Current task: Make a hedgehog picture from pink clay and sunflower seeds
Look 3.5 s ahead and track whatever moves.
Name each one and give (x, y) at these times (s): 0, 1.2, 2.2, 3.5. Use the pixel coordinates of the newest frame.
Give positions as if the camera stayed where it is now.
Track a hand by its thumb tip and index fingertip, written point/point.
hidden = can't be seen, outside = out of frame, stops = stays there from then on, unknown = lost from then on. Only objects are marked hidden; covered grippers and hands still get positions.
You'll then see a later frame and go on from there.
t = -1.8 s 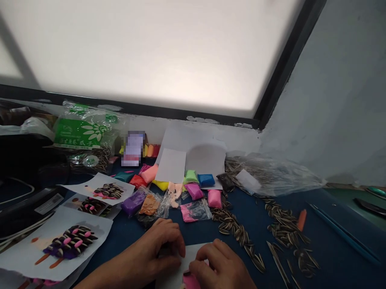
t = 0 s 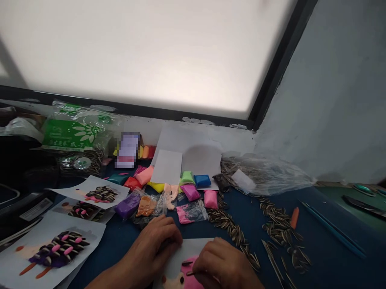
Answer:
striped sunflower seed: (191, 274) (186, 268) hidden (188, 268)
right hand: (199, 263)/(195, 275) (190, 261)/(197, 275) unknown

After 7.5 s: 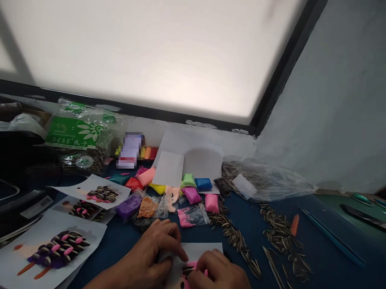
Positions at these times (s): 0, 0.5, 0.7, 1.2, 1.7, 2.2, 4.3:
left hand: (159, 263)/(187, 264) (159, 260)/(187, 258) (158, 260)/(185, 258) (161, 256)/(186, 253) (168, 253)/(186, 256) (169, 253)/(186, 255) (172, 250)/(185, 254)

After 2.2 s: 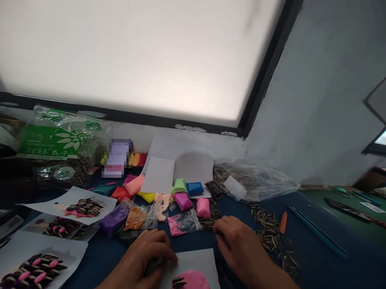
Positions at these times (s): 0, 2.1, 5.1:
left hand: (158, 265)/(176, 265) (162, 262)/(175, 265) (165, 258)/(176, 263)
right hand: (222, 233)/(215, 238) (202, 273)/outside unknown

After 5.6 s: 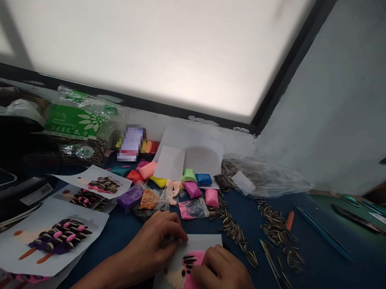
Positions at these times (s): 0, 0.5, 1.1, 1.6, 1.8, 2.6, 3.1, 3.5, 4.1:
striped sunflower seed: hidden hidden hidden (215, 211) (212, 220) (193, 280) stops

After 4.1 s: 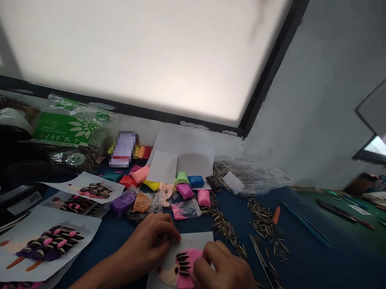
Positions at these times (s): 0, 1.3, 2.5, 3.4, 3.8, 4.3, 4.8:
striped sunflower seed: hidden (217, 224) (205, 240) (193, 266) (187, 279) stops

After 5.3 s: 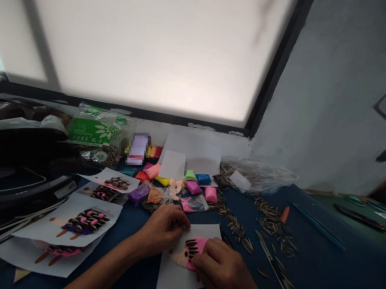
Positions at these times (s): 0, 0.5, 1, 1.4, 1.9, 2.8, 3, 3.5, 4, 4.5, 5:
right hand: (204, 258)/(197, 268) (204, 260)/(200, 272) (215, 241)/(213, 256) (229, 221)/(215, 223) (226, 218)/(219, 220) (222, 224)/(219, 228) (227, 217)/(222, 223) (231, 222)/(221, 222) (231, 217)/(219, 215) (222, 222)/(215, 222) (221, 222)/(213, 222)

